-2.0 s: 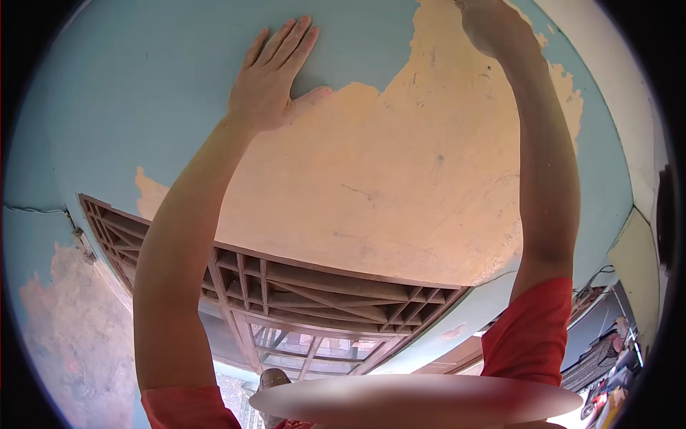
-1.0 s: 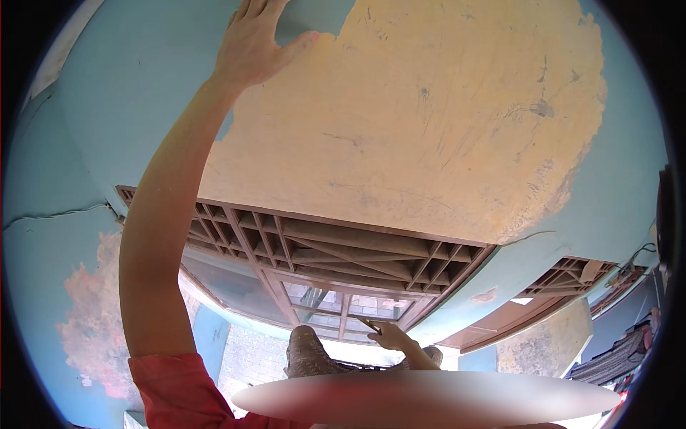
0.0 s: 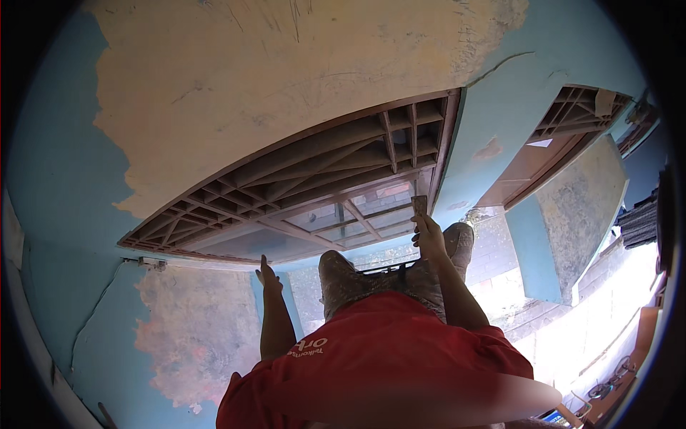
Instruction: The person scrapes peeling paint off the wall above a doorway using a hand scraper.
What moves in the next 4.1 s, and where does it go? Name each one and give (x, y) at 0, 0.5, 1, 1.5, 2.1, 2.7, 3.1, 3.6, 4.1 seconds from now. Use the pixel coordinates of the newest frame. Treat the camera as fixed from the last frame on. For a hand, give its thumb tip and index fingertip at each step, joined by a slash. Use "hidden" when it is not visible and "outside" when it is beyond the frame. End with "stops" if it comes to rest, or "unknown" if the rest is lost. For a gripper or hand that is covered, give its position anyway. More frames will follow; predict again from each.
metal paint scraper with wooden handle: (420, 210) (405, 101) (396, 89) (396, 87) (396, 87) (391, 80) (359, 89) (358, 82) (355, 82)
left hand: (263, 254)/(256, 268) (307, 304)/(299, 315) (250, 179)/(204, 174) (267, 164)/(218, 136) (266, 167)/(218, 137) (270, 166)/(221, 135) stops
right hand: (418, 215)/(411, 223) (398, 103)/(394, 118) (384, 90)/(398, 102) (388, 90)/(401, 93) (385, 91)/(396, 93) (377, 88)/(390, 88) (351, 93)/(368, 91) (348, 90)/(367, 91) (344, 88)/(362, 87)

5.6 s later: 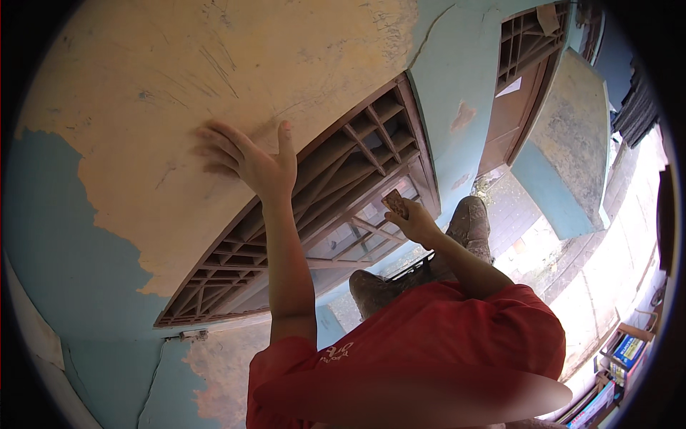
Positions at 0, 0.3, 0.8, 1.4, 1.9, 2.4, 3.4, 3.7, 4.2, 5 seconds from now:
metal paint scraper with wooden handle: (398, 206) (424, 189) (437, 196) (343, 149) (327, 136) (349, 146) (232, 172) (239, 171) (233, 168) (312, 207)
left hand: (286, 121)/(212, 121) (359, 142)/(323, 103) (248, 206)/(198, 216) (250, 219)/(235, 220) (259, 220)/(240, 213) (273, 211)/(248, 208) (273, 193)/(215, 196) unknown
right hand: (386, 215)/(395, 211) (411, 194)/(418, 196) (423, 201)/(431, 209) (340, 153)/(352, 162) (322, 142)/(338, 145) (343, 157)/(353, 159) (228, 180)/(247, 173) (236, 182)/(254, 177) (230, 178)/(249, 171) (299, 204)/(306, 213)

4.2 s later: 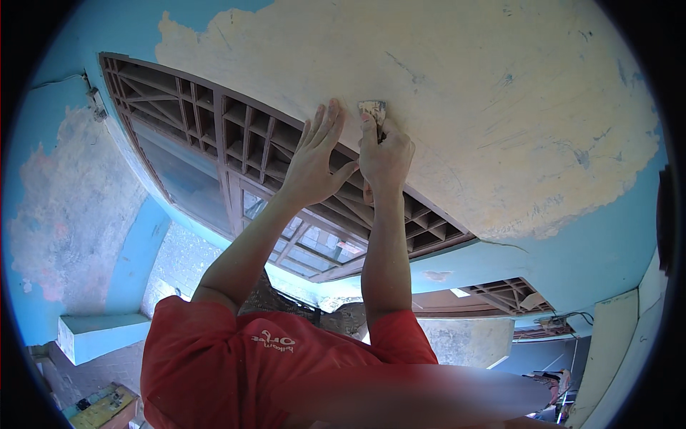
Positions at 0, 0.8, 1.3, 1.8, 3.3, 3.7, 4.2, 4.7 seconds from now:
metal paint scraper with wooden handle: (374, 119) (358, 210) (505, 111) (508, 101) (514, 110) (493, 28) (499, 5) outside
left hand: (353, 165)/(343, 107) (355, 169)/(347, 110) (444, 95)/(487, 47) (464, 91)/(487, 45) (442, 6)/outside outside unknown
right hand: (366, 118)/(370, 134) (358, 197)/(348, 204) (506, 98)/(500, 112) (507, 81)/(494, 103) (533, 102)/(515, 87) (503, 35)/(504, 13) (496, 29)/(499, 3) (495, 11)/(496, 0)

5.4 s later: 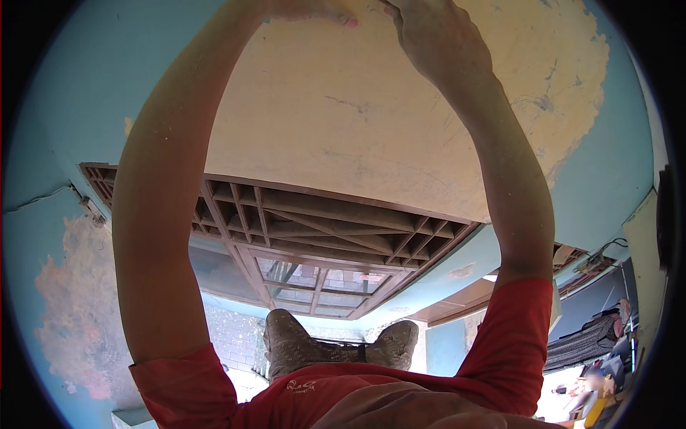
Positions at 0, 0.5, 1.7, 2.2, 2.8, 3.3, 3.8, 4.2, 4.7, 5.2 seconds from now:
right hand: (404, 8)/outside outside (396, 14)/(395, 7) (385, 11)/outside outside outside outside outside outside outside

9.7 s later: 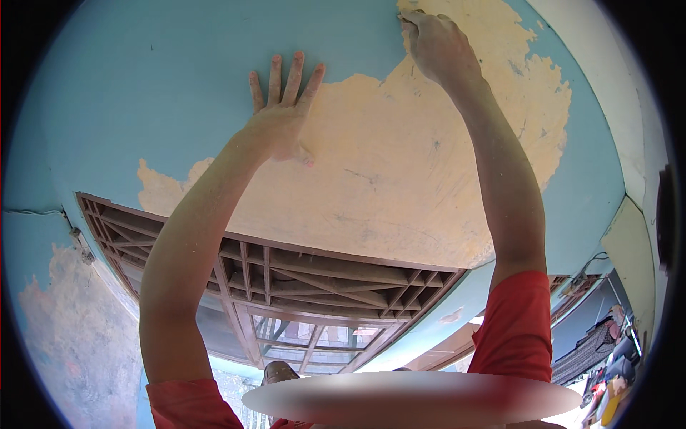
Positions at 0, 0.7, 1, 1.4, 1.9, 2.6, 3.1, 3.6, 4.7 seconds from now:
metal paint scraper with wooden handle: (411, 17) (404, 21) (408, 13) (415, 12) (412, 21) (406, 36) (369, 258) (376, 324) (353, 339)
right hand: (413, 23)/(416, 21) (407, 24)/(406, 23) (409, 10)/(408, 3) (411, 14)/(414, 13) outside (404, 45)/(400, 30) (368, 267)/(371, 234) (377, 331)/(372, 328) (351, 345)/(349, 344)

